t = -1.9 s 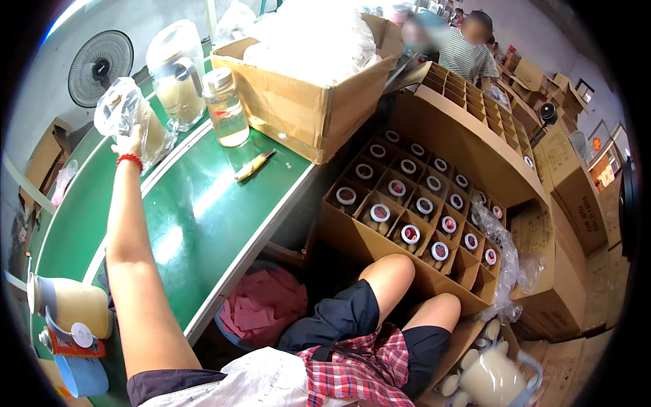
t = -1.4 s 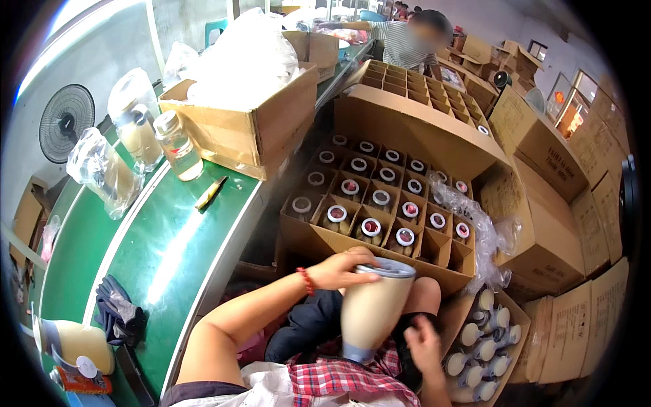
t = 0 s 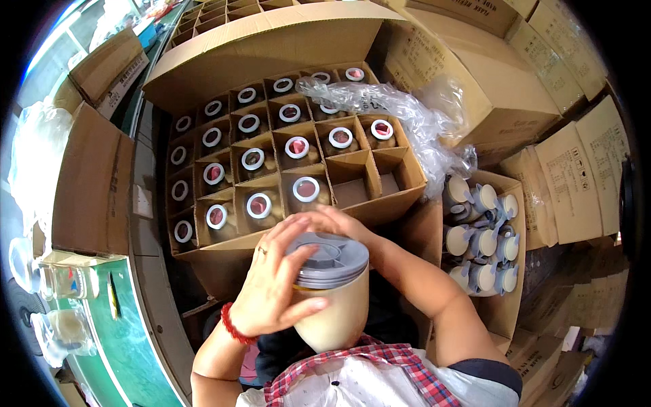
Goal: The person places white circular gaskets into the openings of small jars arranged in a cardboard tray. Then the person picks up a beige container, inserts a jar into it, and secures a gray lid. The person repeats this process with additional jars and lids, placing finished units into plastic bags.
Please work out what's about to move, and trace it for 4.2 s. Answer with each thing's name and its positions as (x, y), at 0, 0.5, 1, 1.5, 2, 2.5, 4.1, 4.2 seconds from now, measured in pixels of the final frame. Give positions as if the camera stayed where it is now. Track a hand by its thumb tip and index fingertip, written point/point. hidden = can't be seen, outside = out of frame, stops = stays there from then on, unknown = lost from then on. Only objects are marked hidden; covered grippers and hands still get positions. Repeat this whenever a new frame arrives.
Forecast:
beige plastic jug: (334, 313) (317, 302) stops
gray round lid: (325, 258) (224, 212) (217, 202) (226, 196) (207, 207) (228, 207) (225, 194) (224, 193)
silvery glass flask liner: (307, 195) (303, 194) (282, 196) (314, 209) (306, 253) (308, 257) (311, 271) (310, 274)
left hand: (331, 302)/(313, 248) (187, 203)/(209, 195) (241, 201)/(271, 187) (246, 194)/(282, 180) (227, 223)/(250, 210) (225, 238)/(222, 224) (215, 223)/(216, 212) (214, 217)/(215, 206)
right hand: (320, 204)/(290, 220) (314, 207)/(311, 197) (310, 224)/(305, 218) (317, 154)/(310, 154) (317, 262)/(303, 239) (317, 267)/(317, 255) (326, 284)/(321, 253) (326, 284)/(318, 253)

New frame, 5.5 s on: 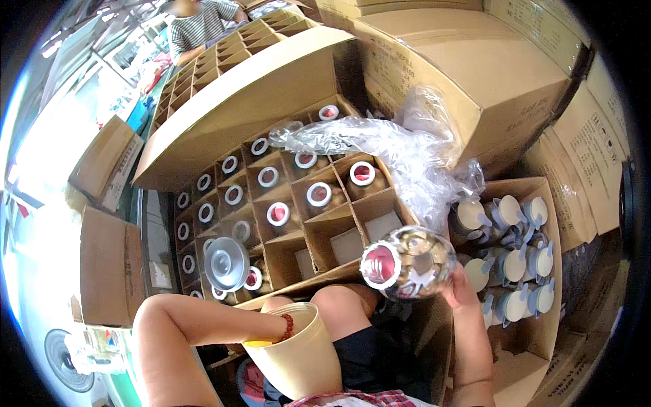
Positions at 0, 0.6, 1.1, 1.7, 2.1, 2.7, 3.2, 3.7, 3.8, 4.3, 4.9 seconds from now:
beige plastic jug: (297, 358) (285, 355) (284, 354) (292, 350) (288, 350) (297, 358) stops
silvery glass flask liner: (410, 263) (412, 270) (406, 278) (403, 273) (404, 270) (362, 245) (293, 284) (286, 292) (286, 291) (273, 289) (258, 277)
white ring gasket: hidden hidden hidden hidden hidden (246, 268) (227, 279) (224, 289) (226, 289) (219, 278) (217, 268)
left hand: (308, 345)/(320, 342) (300, 342)/(308, 339) (292, 342)/(299, 339) (307, 339)/(312, 334) (306, 342)/(310, 338) (226, 264)/(238, 228) (216, 267)/(213, 247) (236, 301)/(201, 260) (240, 308)/(201, 266) (212, 320)/(192, 282) (227, 308)/(179, 271)
right hand: (457, 270)/(431, 249) (458, 288)/(433, 261) (455, 294)/(431, 267) (449, 296)/(425, 268) (448, 293)/(427, 265) (404, 266)/(391, 241) (348, 302)/(344, 257) (338, 323)/(347, 254) (343, 315)/(345, 255) (345, 280)/(330, 254) (321, 262)/(311, 249)

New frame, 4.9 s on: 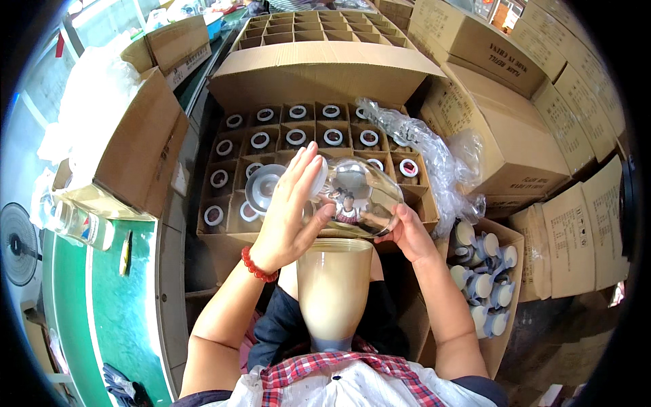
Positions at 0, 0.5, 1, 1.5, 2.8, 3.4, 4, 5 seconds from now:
beige plastic jug: (334, 291) (334, 291) (334, 291) (334, 291) (333, 294) (333, 301) (335, 296) (344, 302)
gray round lid: (265, 189) (265, 189) (265, 189) (279, 192) (332, 241) (331, 252) (335, 247) (345, 252)
silvery glass flask liner: (356, 196) (373, 197) (337, 228) (335, 252) hidden hidden hidden hidden
white ring gasket: (318, 177) (344, 222) hidden hidden hidden hidden hidden hidden
left hand: (330, 210)/(319, 156) (150, 310)/(186, 207) (182, 246)/(225, 204) (286, 197)/(271, 174) (307, 239)/(322, 231) (303, 245)/(321, 245) (302, 241)/(323, 241) (318, 256)/(326, 248)
right hand: (402, 204)/(377, 199) (403, 181)/(390, 168) (362, 238)/(329, 212) (342, 271)/(331, 257) (356, 253)/(338, 241) (353, 257)/(340, 252) (362, 247)/(345, 251) (376, 257)/(361, 259)

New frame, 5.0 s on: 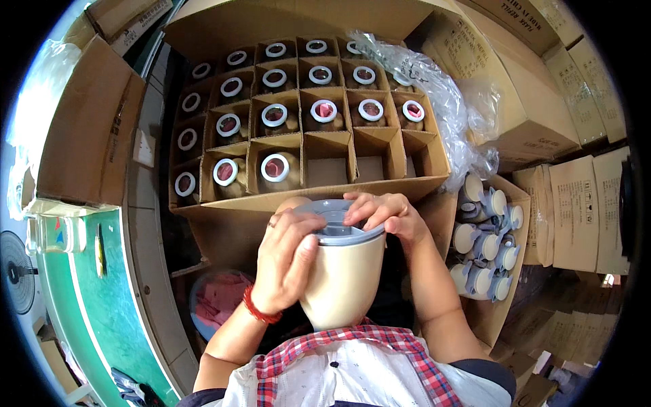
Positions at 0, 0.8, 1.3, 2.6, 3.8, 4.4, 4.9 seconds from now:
beige plastic jug: (342, 283) (359, 287) (357, 273) (337, 301) (352, 303) (362, 295) (357, 286)
gray round lid: (339, 223) (349, 229) (344, 222) (330, 230) (359, 234) (363, 227) (352, 233)
left hand: (304, 234)/(314, 220) (310, 231)/(319, 225) (303, 242)/(321, 231) (297, 245)/(311, 243) (353, 260)/(350, 251) (365, 259)/(372, 249) (353, 265)/(350, 244)
right hand: (380, 231)/(360, 232) (392, 216)/(366, 228) (386, 215)/(368, 224) (345, 204)/(325, 210) (353, 184)/(314, 209) (338, 174)/(301, 209) (323, 183)/(297, 212)

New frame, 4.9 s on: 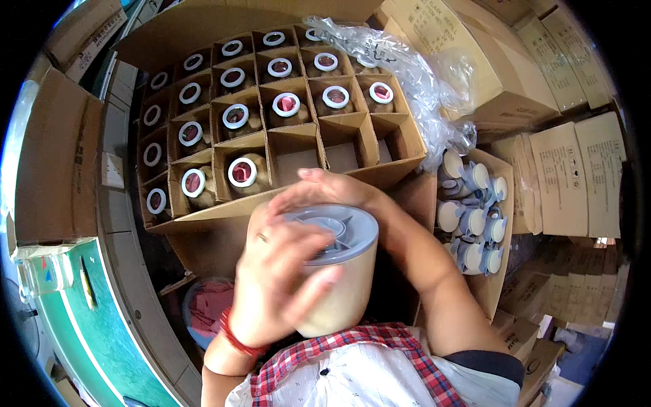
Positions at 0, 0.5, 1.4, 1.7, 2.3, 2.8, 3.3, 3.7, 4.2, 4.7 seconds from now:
beige plastic jug: (341, 295) (323, 294) (340, 352) (340, 359) (321, 279) (321, 279) (321, 279) (320, 288) (316, 271) (291, 242)
gray round lid: (331, 233) (326, 242) (355, 317) (360, 323) (315, 214) (315, 214) (315, 214) (319, 227) (306, 198) (293, 170)
clear plastic bag: (364, 46) (364, 46) (364, 46) (364, 46) (364, 45) (287, 120) (298, 149) (344, 170) (313, 233) (287, 231)
left hand: (334, 271)/(329, 248) (266, 264)/(285, 262) (321, 248)/(328, 247) (302, 283)/(309, 285) (223, 216)/(226, 212) (231, 134)/(238, 130) (249, 251)/(255, 242) (261, 255)/(268, 253) (267, 352)/(269, 350) (245, 309)/(245, 307)
right hand: (294, 183)/(271, 217) (341, 194)/(318, 208) (375, 334)/(356, 309) (377, 349)/(363, 324) (393, 67)/(397, 68) (309, 128)/(326, 129) (373, 221)/(377, 225) (372, 293)/(372, 293) (379, 335)/(378, 337) (490, 250)/(500, 234)

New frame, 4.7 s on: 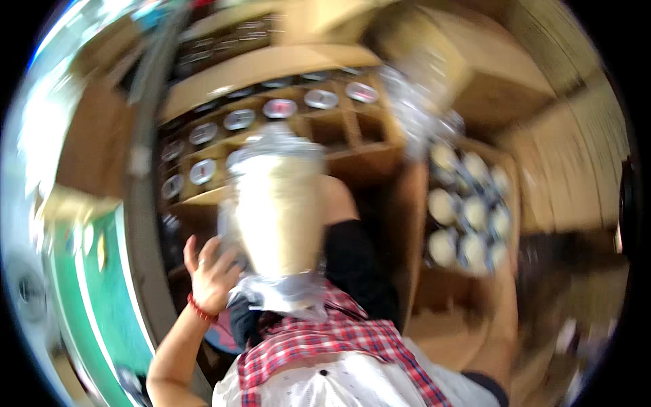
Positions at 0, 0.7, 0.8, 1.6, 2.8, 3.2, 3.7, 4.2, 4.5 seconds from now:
beige plastic jug: (280, 219) (61, 327) (68, 313) (59, 320) stops
gray round lid: (278, 151) hidden (44, 312) (39, 323) (39, 323) (39, 323) (39, 323) (39, 323) hidden
clear plastic bag: (279, 212) (55, 327) (62, 313) (60, 320) stops
beige plastic jug: (496, 254) hidden hidden (310, 238) (306, 246) (291, 251) (289, 247) stops
gray round lid: hidden hidden hidden (310, 192) (300, 193) (279, 196) (279, 192) (271, 180) (261, 144)
left hand: (233, 278)/(233, 275) (46, 332)/(50, 333) (53, 325)/(56, 327) unknown
right hand: (495, 253)/(505, 236) (517, 242)/(525, 230) (527, 249)/(535, 238) (330, 293)/(325, 283) (309, 169)/(285, 171) (290, 176)/(273, 168) (304, 155)/(278, 158) (336, 117)/(337, 116) (371, 118)/(373, 109)

